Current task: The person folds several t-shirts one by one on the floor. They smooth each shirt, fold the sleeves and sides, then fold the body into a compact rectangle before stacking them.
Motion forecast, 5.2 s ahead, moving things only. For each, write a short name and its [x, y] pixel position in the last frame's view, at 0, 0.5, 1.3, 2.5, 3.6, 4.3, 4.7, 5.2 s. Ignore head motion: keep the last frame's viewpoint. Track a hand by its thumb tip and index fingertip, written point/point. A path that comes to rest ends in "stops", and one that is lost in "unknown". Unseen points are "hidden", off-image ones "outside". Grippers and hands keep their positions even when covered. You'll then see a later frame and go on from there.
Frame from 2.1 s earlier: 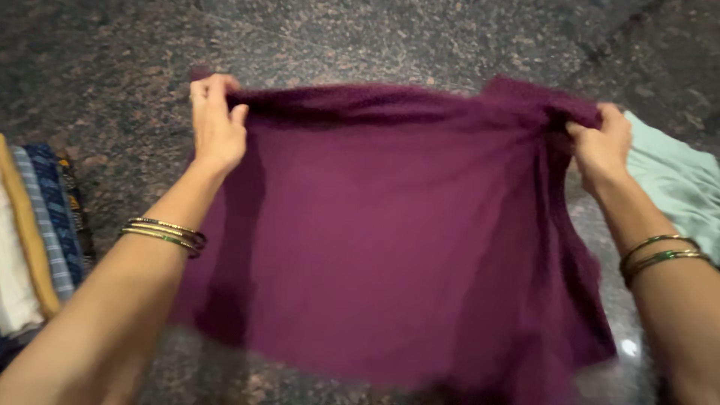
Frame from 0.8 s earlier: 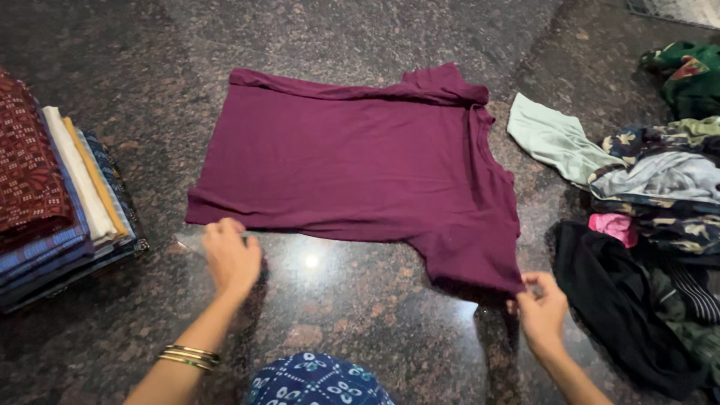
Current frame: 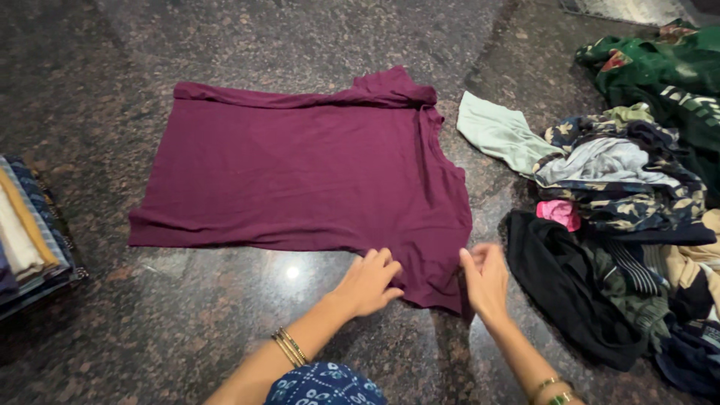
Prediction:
maroon printed t-shirt: [315, 174] [330, 190] [336, 187] [329, 197] [330, 206] [332, 196] stops
left hand: [396, 294]/[394, 274] [265, 247]/[255, 244] [196, 260]/[166, 260] [193, 282]/[209, 261] [324, 225]/[313, 195] [318, 225]/[306, 199] [390, 270]/[403, 222] [410, 200]/[417, 199]
right hand: [456, 255]/[469, 249] [460, 278]/[470, 253] [408, 254]/[413, 236] [479, 276]/[478, 276] [478, 186]/[489, 191] [496, 189]/[495, 177] [481, 261]/[480, 240] [489, 247]/[490, 227]

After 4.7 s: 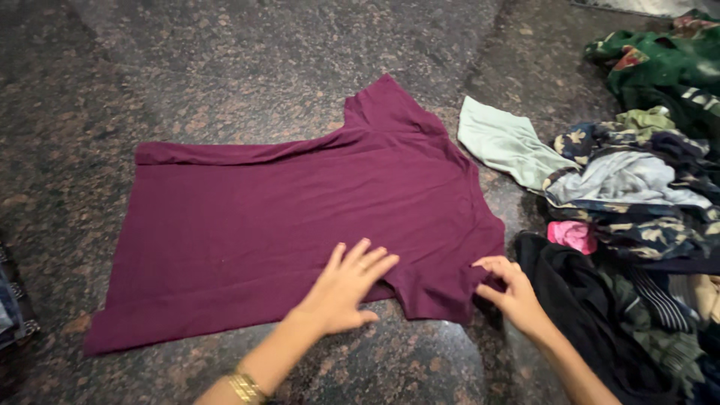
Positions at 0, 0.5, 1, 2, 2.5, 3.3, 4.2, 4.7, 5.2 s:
maroon printed t-shirt: [309, 223] [307, 222] [296, 225] [320, 214] [312, 222] [312, 226] [309, 212] [323, 229] [321, 242]
left hand: [374, 313]/[389, 256] [398, 226]/[406, 223] [387, 232]/[383, 204] [334, 244]/[317, 248] [159, 331]/[152, 297] [117, 279]/[103, 270] [172, 320]/[184, 288] [148, 320]/[186, 284] [363, 289]/[354, 276]
right hand: [478, 293]/[477, 269] [487, 277]/[489, 253] [485, 247]/[488, 248] [457, 180]/[463, 170] [371, 246]/[366, 232] [391, 235]/[391, 225] [453, 228]/[480, 207] [500, 277]/[524, 268] [467, 233]/[480, 232]

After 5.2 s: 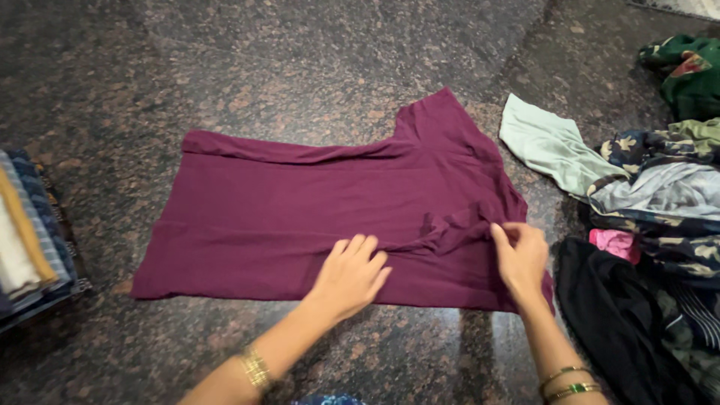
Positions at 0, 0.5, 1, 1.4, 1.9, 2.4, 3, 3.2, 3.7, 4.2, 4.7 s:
maroon printed t-shirt: [349, 225] [329, 230] [330, 226] [336, 224] [344, 229] [341, 228] [350, 232] [348, 240] [337, 247] [370, 250] [362, 250]
left hand: [389, 273]/[380, 260] [408, 222]/[402, 212] [397, 249]/[416, 248] [433, 270]/[443, 249] [434, 310]/[445, 268] [281, 180]/[290, 152] [276, 158]/[275, 146] [268, 181]/[277, 171] [280, 233]/[293, 217] [246, 173]/[217, 194] [201, 193]/[179, 188]
right hand: [493, 231]/[507, 231] [483, 214]/[484, 209] [503, 279]/[496, 269] [494, 254]/[491, 240] [446, 262]/[450, 229] [422, 142]/[408, 119] [469, 158]/[461, 137] [491, 201]/[495, 184] [504, 241]/[500, 227] [455, 203]/[462, 185] [442, 199]/[446, 184]

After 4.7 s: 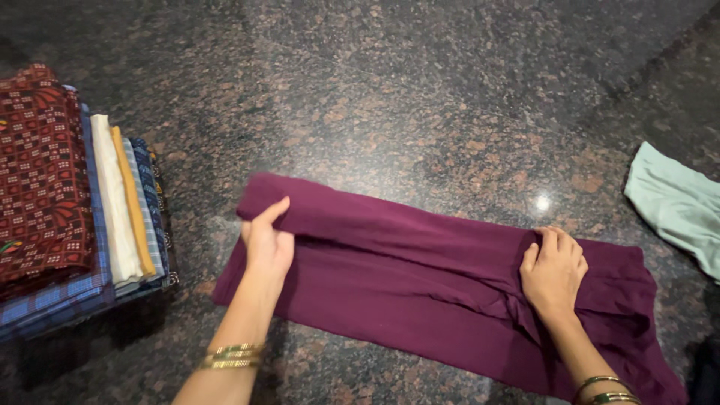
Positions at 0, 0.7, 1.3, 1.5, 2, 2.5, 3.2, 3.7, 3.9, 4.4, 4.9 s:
maroon printed t-shirt: [439, 287] [446, 288] [441, 285] [450, 283] [422, 276] [403, 280] [409, 279] [398, 279] [403, 283] [393, 284] [420, 287]
left hand: [288, 202]/[267, 192] [270, 222]/[274, 206] [268, 233]/[267, 212] [277, 235]/[276, 208] [504, 309]/[503, 258] [549, 296]/[546, 277] [534, 289]/[515, 256] [517, 283]/[511, 262] [540, 289]/[560, 272] [521, 273]/[509, 258] [543, 325]/[535, 278]
right hand: [533, 246]/[540, 229] [531, 244]/[539, 228] [496, 282]/[484, 268] [531, 297]/[523, 281] [571, 337]/[587, 270] [610, 322]/[610, 309] [614, 296]/[643, 292] [604, 316]/[621, 319] [617, 312]/[624, 306] [573, 302]/[584, 299] [554, 297]/[574, 270]

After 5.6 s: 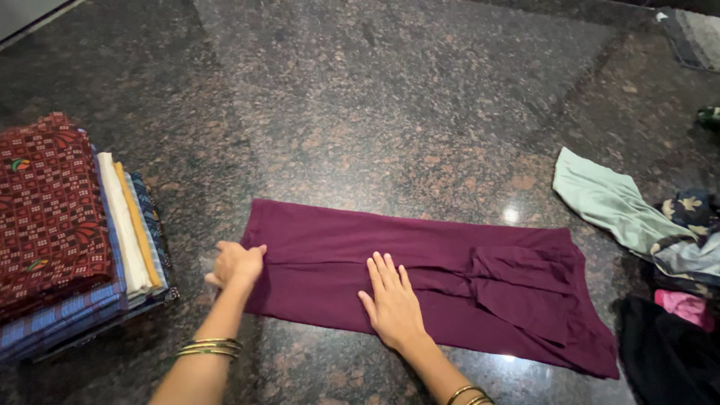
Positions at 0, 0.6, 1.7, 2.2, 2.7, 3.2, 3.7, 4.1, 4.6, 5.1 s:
maroon printed t-shirt: [422, 281] [504, 282] [522, 290] [511, 295] [540, 252] [462, 256] [441, 292] [549, 329] hidden hidden
left hand: [263, 248]/[233, 252] [542, 257]/[523, 224] [463, 321]/[469, 280] [433, 280]/[416, 272] [495, 290]/[540, 278] [409, 330]/[413, 313] [388, 277]/[361, 268] [458, 284]/[468, 290] outside unknown
right hand: [360, 293]/[371, 258] [538, 277]/[503, 266] [558, 308]/[569, 269] [524, 294]/[548, 277] [581, 238]/[515, 227] [475, 293]/[470, 279] [437, 331]/[440, 308] [531, 375]/[529, 329] outside unknown

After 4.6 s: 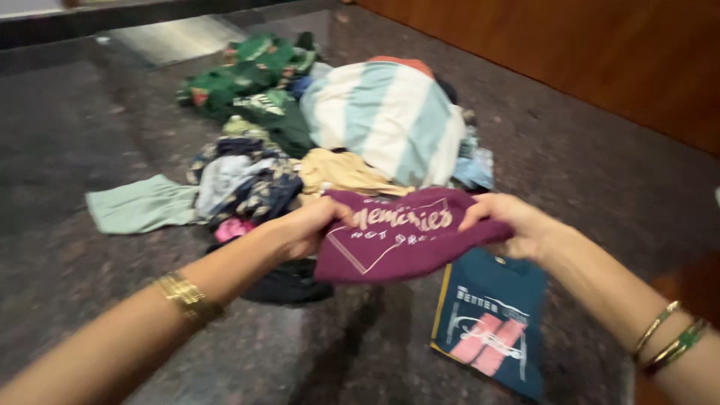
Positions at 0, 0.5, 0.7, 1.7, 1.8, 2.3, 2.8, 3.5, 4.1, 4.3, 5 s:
maroon printed t-shirt: [405, 233] [657, 234] [606, 261] [548, 309] [548, 310] [564, 305] [529, 287] [505, 254] hidden hidden hidden
navy camouflage garment: [245, 180] [245, 180] [245, 180] [245, 180] [245, 180] [245, 180] [245, 180] [245, 180] [258, 180] [159, 157] [50, 282]
left hand: [352, 224]/[365, 222] [566, 212]/[575, 199] [515, 266]/[523, 242] [478, 317]/[457, 294] [479, 308]/[466, 282] [521, 345]/[517, 305] [366, 273]/[383, 241] [184, 265]/[179, 245] [184, 274]/[184, 254] [176, 247]/[137, 196] outside/[28, 232]
right hand: [467, 224]/[450, 213] [701, 281]/[686, 260] [622, 334]/[614, 309] [567, 318]/[580, 313] [561, 308]/[582, 289] [534, 306]/[549, 282] [501, 294]/[508, 272] [319, 228]/[315, 220] [299, 183]/[291, 180] [188, 101]/[190, 86] [41, 121]/outside

